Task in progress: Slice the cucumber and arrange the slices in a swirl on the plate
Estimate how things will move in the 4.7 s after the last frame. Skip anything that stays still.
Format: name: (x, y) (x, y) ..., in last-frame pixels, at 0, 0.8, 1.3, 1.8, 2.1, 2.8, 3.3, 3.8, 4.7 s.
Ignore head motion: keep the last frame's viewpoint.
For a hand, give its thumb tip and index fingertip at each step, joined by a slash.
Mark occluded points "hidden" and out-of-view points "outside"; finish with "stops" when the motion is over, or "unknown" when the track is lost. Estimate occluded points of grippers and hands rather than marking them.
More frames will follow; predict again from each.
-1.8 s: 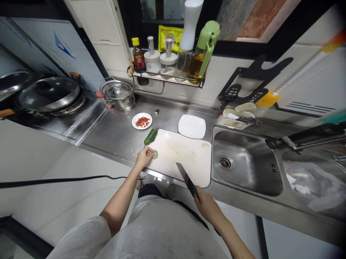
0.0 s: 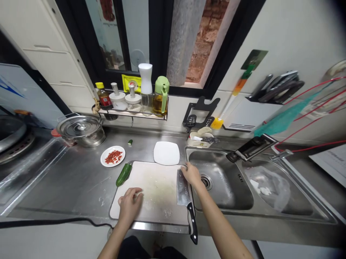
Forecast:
white square plate: (167, 153) (167, 152) (165, 158) (160, 177) (157, 190) stops
left hand: (140, 194)/(142, 191) (130, 196)/(133, 193) (127, 195)/(129, 193) (124, 196)/(124, 193) (125, 196)/(125, 193) (126, 197)/(123, 195) (126, 195)/(123, 195) (125, 192)/(125, 192) (125, 193)/(126, 193)
right hand: (183, 167)/(185, 164) (176, 154)/(178, 157) (175, 159)/(178, 163) unknown

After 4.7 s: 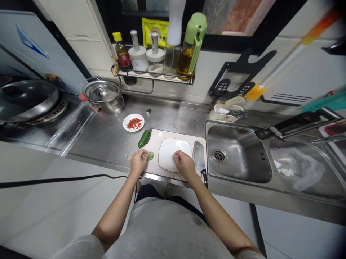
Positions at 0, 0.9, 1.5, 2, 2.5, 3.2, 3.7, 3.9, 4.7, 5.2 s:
thin cucumber slice: (150, 155) (170, 152) (172, 150) (175, 150) (176, 147) stops
left hand: (148, 154)/(148, 155) (169, 149)/(169, 154) (173, 150)/(170, 152) (177, 150)/(173, 151) (178, 145)/(174, 145) (174, 144)/(175, 141) stops
right hand: (175, 155)/(174, 155) (173, 152)/(170, 152) (175, 154)/(173, 154) (176, 154)/(176, 155) (178, 147)/(177, 148) (178, 145)/(178, 145) stops

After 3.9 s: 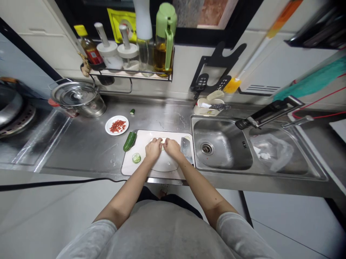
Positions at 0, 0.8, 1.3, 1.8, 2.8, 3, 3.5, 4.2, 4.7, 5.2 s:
thin cucumber slice: hidden hidden hidden hidden (137, 156) (138, 156) (149, 151) (160, 144) (161, 143) (161, 141)
left hand: (162, 143)/(162, 140) (161, 143)/(162, 140) (161, 143)/(162, 140) (149, 153)/(149, 149) (136, 157)/(135, 155) (135, 157)/(136, 155) (148, 150)/(147, 149) (161, 142)/(158, 136) (163, 144)/(158, 136) (162, 141)/(159, 133)
right hand: (166, 143)/(166, 143) (165, 146)/(166, 145) (165, 144)/(166, 143) (169, 141)/(169, 143) (172, 157)/(173, 161) (171, 156)/(172, 160) (157, 149)/(155, 145) (164, 142)/(163, 144) (163, 145)/(164, 145) (165, 142)/(163, 142)

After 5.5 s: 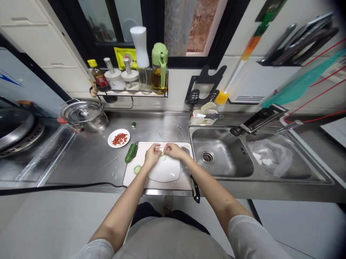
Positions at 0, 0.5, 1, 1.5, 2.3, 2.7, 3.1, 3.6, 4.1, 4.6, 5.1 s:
left hand: (160, 152)/(160, 146) (158, 153)/(159, 148) (159, 153)/(160, 149) (162, 153)/(161, 149) (164, 155)/(163, 154) (162, 155)/(163, 154) (163, 154)/(163, 154) (162, 154)/(163, 154) (156, 154)/(157, 153) (138, 164)/(138, 163) (137, 171)/(135, 168)
right hand: (166, 152)/(164, 151) (164, 152)/(165, 151) (165, 152)/(165, 151) (166, 152)/(166, 150) (169, 154)/(169, 153) (170, 154)/(169, 152) (167, 154)/(167, 153) (166, 155)/(167, 153) (177, 154)/(177, 154) (187, 164)/(186, 165) (184, 166)/(183, 168)

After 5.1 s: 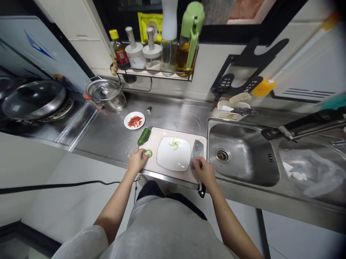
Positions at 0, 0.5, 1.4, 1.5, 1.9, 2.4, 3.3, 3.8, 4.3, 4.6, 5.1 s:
thin cucumber slice: (148, 153) (148, 152) (172, 149) (172, 149) (175, 152) (181, 156) (185, 152) (184, 154) stops
left hand: (148, 155)/(146, 152) (148, 153)/(147, 153) (172, 148)/(172, 152) (173, 149)/(173, 151) (177, 151)/(174, 152) (180, 159)/(178, 159) (181, 152)/(183, 154) (181, 154)/(182, 154) (181, 154)/(181, 153) (181, 154)/(181, 153) (159, 145)/(159, 144)
right hand: (195, 160)/(194, 162) (189, 158)/(188, 160) (176, 150)/(174, 151) (177, 151)/(175, 152) (179, 154)/(178, 154) (183, 160)/(181, 161) (188, 156)/(186, 156) (187, 158)/(185, 159) (185, 159)/(184, 157) (185, 159)/(184, 157) (207, 155)/(206, 154)

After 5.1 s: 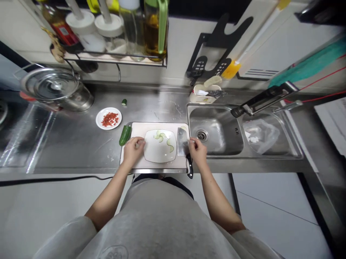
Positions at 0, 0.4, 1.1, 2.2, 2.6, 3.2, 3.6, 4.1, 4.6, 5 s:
thin cucumber slice: hidden (134, 150) (133, 150) (153, 152) (157, 153) (168, 146) (169, 144) (169, 143) (172, 144) (172, 144)
left hand: (144, 141)/(144, 140) (134, 152)/(131, 150) (131, 151)/(131, 150) (151, 149)/(151, 149) (158, 155)/(155, 146) (169, 149)/(168, 143) (168, 148)/(169, 142) (167, 148)/(167, 143) (170, 145)/(171, 145) (170, 144)/(170, 145)
right hand: (192, 141)/(190, 140) (185, 143)/(184, 142) (182, 145)/(181, 144) (156, 151)/(156, 154) (160, 155)/(160, 158) (171, 147)/(173, 149) (170, 144)/(173, 145) (173, 143)/(176, 143) (176, 145)/(177, 146) (177, 145)/(177, 146)

